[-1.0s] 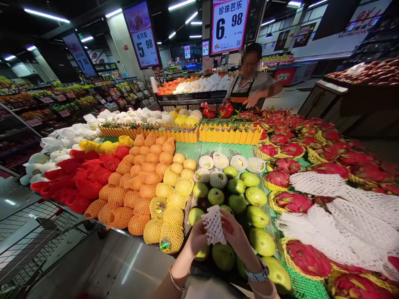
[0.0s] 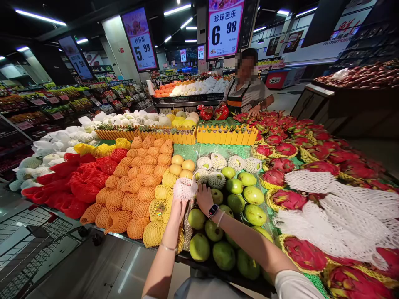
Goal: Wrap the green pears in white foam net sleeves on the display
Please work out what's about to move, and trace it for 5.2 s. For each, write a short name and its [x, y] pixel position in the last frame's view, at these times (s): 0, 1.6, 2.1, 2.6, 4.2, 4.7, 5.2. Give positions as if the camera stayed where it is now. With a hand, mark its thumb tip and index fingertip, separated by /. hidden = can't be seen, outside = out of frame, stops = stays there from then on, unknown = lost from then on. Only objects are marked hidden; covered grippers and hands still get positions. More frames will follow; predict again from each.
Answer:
white foam net sleeve: [185, 190] [208, 218] [215, 222] [218, 225] [220, 223] [222, 226] [211, 228]
green pear: [200, 195] [234, 213] [232, 216] [231, 219] [230, 221] [225, 220] [212, 217]
left hand: [184, 189]/[184, 183] [203, 230]/[205, 208] [208, 236]/[213, 217] [215, 239]/[223, 226] [217, 240]/[219, 213] [224, 243]/[222, 213] [202, 212]/[209, 211]
right hand: [197, 193]/[193, 189] [248, 209]/[233, 206] unknown

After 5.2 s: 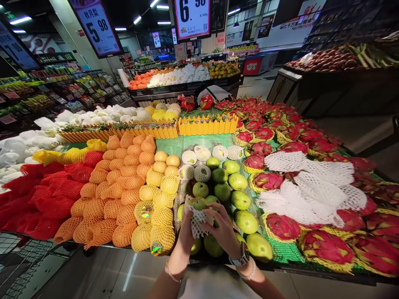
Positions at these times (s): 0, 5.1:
white foam net sleeve: [199, 223] [176, 202]
green pear: [199, 213] [176, 200]
left hand: [189, 208]/[197, 205] [171, 195]/[178, 192]
right hand: [203, 221]/[201, 211] [197, 190]/[193, 196]

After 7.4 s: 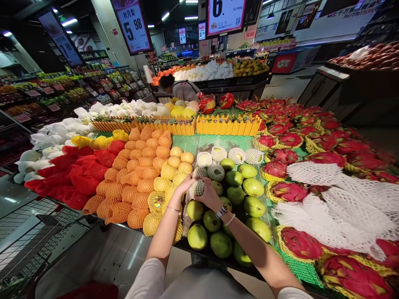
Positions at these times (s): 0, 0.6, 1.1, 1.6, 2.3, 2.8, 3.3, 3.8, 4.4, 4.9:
white foam net sleeve: hidden hidden hidden hidden [389, 220] [283, 201] [226, 208] [232, 220] [235, 223] [232, 224]
left hand: [198, 176]/[197, 175] [202, 169]/[200, 167] unknown
right hand: [196, 195]/[197, 178] [194, 193]/[193, 179] [199, 194]/[190, 187] [202, 200]/[190, 192] [360, 210]/[386, 209] [296, 214]/[291, 202] [262, 215]/[258, 211] [246, 228]/[240, 209] [247, 240]/[241, 210] [239, 242]/[232, 209]

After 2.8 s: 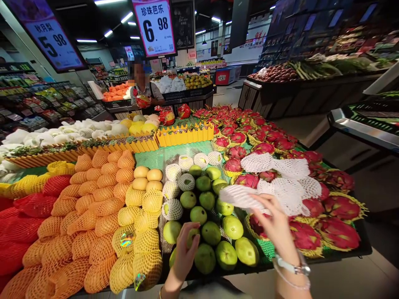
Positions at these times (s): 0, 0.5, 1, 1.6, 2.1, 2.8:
white foam net sleeve: [243, 198] [200, 223] [210, 232] [211, 235] [211, 236] [204, 233]
left hand: [196, 233]/[198, 226] [187, 231]/[183, 235] [196, 234]/[195, 230] [198, 247]/[199, 251] [204, 241]/[206, 231] [203, 238]/[203, 232]
right hand: [254, 206]/[249, 197] [230, 218]/[227, 215] [222, 236]/[213, 217] [225, 249]/[214, 219] [220, 252]/[207, 220] [215, 252]/[200, 225]

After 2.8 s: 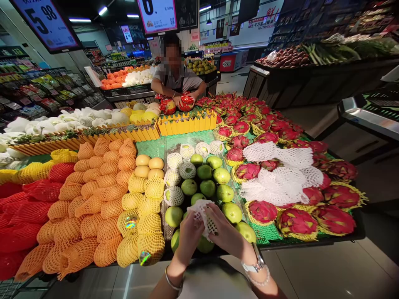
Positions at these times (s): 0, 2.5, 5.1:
white foam net sleeve: [203, 218] [199, 226] [177, 226]
left hand: [203, 222]/[203, 217] [192, 234]/[187, 234] [169, 227]/[169, 220]
right hand: [214, 234]/[200, 210] [204, 225]/[197, 221] [202, 168]/[190, 160]

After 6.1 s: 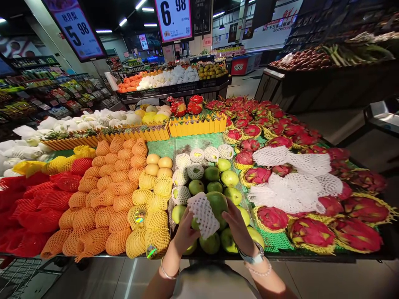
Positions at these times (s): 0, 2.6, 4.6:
green pear: [216, 208] [205, 211] [206, 212]
left hand: [199, 228]/[194, 213] [194, 217]/[192, 199] [206, 217]/[199, 201]
right hand: [221, 211]/[217, 194] [216, 203]/[209, 202] [214, 199]/[207, 200]

